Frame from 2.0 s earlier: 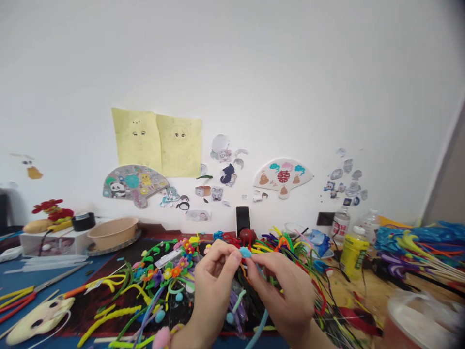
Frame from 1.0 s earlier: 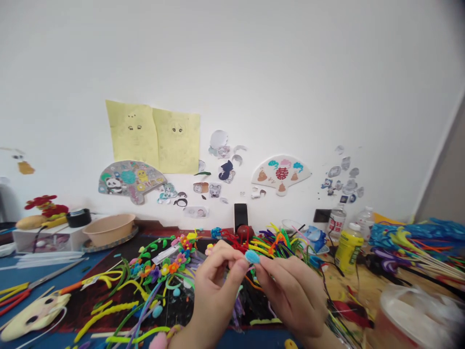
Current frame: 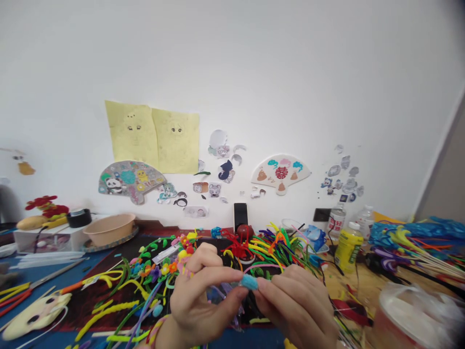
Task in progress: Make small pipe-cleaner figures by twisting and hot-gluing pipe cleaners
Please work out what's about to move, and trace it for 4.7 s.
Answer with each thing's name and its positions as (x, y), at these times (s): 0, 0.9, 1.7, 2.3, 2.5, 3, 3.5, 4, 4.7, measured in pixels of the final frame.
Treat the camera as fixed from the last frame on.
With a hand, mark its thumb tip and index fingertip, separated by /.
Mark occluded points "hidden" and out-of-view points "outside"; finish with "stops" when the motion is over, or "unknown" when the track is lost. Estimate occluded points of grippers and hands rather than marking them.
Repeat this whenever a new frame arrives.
light blue pipe cleaner with coiled end: (249, 282) (252, 286) (247, 265) (248, 262) (246, 261) (242, 262) (243, 264) (246, 268) (244, 272)
left hand: (241, 286)/(243, 277) (246, 287)/(247, 284) (245, 272)/(244, 262) (243, 263)/(243, 268) (242, 262)/(242, 267) (239, 262)/(241, 265) (241, 260)/(240, 269) (246, 264)/(242, 272) (245, 264)/(246, 269)
right hand: (262, 293)/(257, 286) (265, 293)/(256, 294) (256, 271)/(256, 270) (256, 269)/(254, 268) (257, 271)/(253, 267) (252, 272)/(249, 268) (250, 270)/(248, 274) (250, 271)/(247, 263) (248, 271)/(244, 263)

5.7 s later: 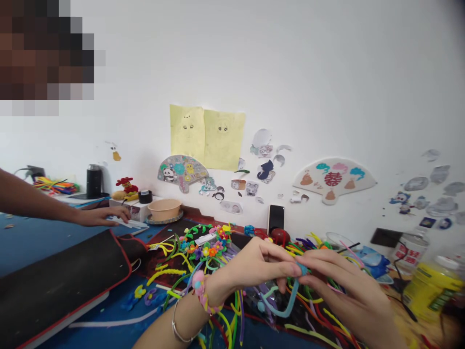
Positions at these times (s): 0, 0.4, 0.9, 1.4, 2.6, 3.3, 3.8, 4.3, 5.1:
light blue pipe cleaner with coiled end: (299, 273) (297, 270) (298, 272) (293, 269) (290, 272) (289, 274) (275, 262) (277, 258) (294, 263)
left hand: (305, 272)/(302, 283) (303, 266)/(296, 276) (303, 267)/(294, 278) (297, 263)/(291, 274) (296, 264)/(289, 276) (295, 265)/(285, 273) (279, 247)/(271, 258) (279, 244)/(272, 257) (294, 256)/(291, 271)
right hand: (304, 277)/(297, 266) (301, 273)/(291, 260) (303, 276)/(291, 259) (301, 271)/(296, 256) (313, 254)/(307, 257) (310, 259)/(302, 264) (321, 260)/(314, 260) (320, 256)/(307, 244) (299, 257)/(286, 253)

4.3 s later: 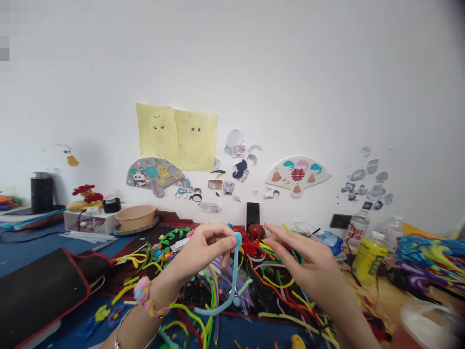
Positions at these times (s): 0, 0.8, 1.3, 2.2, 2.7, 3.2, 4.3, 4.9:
light blue pipe cleaner with coiled end: (237, 252) (252, 255) (249, 241) (246, 244) (244, 252) (248, 244) stops
left hand: (239, 239)/(233, 251) (253, 248)/(251, 262) (249, 248)/(251, 234) (246, 244)/(248, 235) (245, 256)/(247, 265) (244, 246)/(251, 246) (242, 251)/(245, 256) (245, 250)/(246, 257)
right hand: (273, 244)/(263, 235) (256, 248)/(245, 246) (255, 249)/(249, 243) (256, 247)/(250, 249) (255, 254)/(248, 257) (256, 247)/(252, 251) (251, 252)/(253, 264) (253, 250)/(249, 251)

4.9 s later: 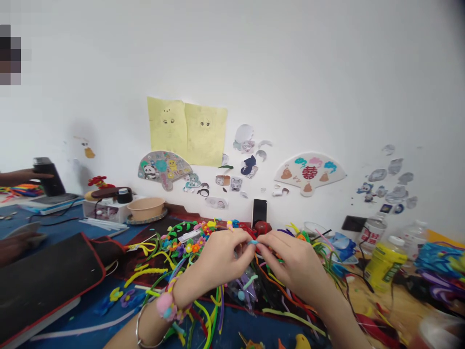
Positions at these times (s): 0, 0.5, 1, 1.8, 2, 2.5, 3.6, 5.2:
light blue pipe cleaner with coiled end: (254, 242) (254, 238) (252, 240) (258, 257) (255, 259) (252, 263) (255, 238) (259, 235)
left hand: (252, 246)/(253, 252) (251, 242)/(251, 250) (258, 243)/(254, 251) (262, 256)/(262, 256) (259, 258)/(261, 255) (256, 254)/(257, 255) (256, 238)/(251, 236) (234, 243)/(237, 231)
right hand: (261, 247)/(257, 247) (259, 240)/(256, 242) (261, 240)/(253, 240) (272, 242)/(261, 239) (271, 242)/(258, 242) (264, 243)/(255, 242) (262, 236)/(254, 236) (257, 238)/(256, 247)

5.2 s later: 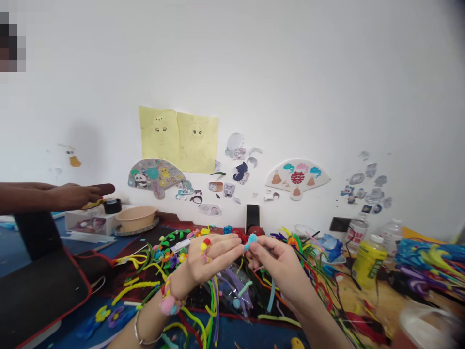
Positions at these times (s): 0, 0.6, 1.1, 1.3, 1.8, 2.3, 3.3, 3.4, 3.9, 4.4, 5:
light blue pipe cleaner with coiled end: (251, 240) (252, 240) (251, 238) (251, 242) (247, 237) (243, 236) (253, 260) (253, 260) (254, 256) (248, 245) (248, 250)
left hand: (227, 250)/(231, 238) (249, 244)/(248, 257) (251, 244)/(250, 252) (253, 248)/(252, 250) (252, 242)/(251, 245) (248, 239)/(247, 240) (253, 254)/(253, 258) (254, 254)/(254, 257) (257, 257)/(255, 262) (253, 242)/(251, 247) (250, 243)/(251, 247)
right hand: (250, 243)/(249, 252) (254, 241)/(250, 247) (256, 243)/(255, 246) (258, 243)/(255, 248) (260, 240)/(255, 243) (254, 242)/(245, 240) (260, 250)/(248, 246) (260, 248)/(251, 246) (259, 251)/(253, 253) (257, 244)/(252, 246) (255, 244)/(249, 244)

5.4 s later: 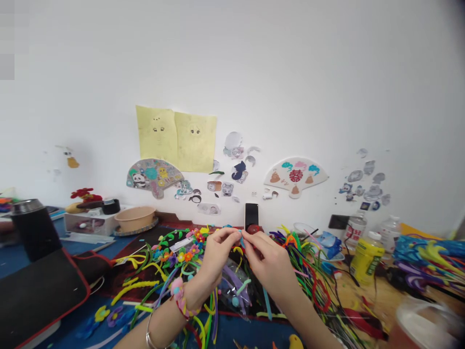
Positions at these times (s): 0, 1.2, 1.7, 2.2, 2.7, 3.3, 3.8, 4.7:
light blue pipe cleaner with coiled end: (242, 237) (238, 234) (240, 234) (245, 230) (246, 231) (247, 234) (242, 235) (248, 264)
left hand: (241, 233)/(243, 235) (236, 230)/(236, 231) (237, 235)/(239, 238) (240, 233)/(241, 234) (242, 232)/(244, 239) (246, 237)/(247, 235) (238, 231)/(239, 238) (242, 265)/(239, 275)
right hand: (246, 242)/(238, 236) (241, 234)/(238, 245) (244, 235)/(246, 234) (244, 232)/(241, 237) (245, 233)/(243, 234) (248, 236)/(246, 240) (244, 243)/(240, 258) outside

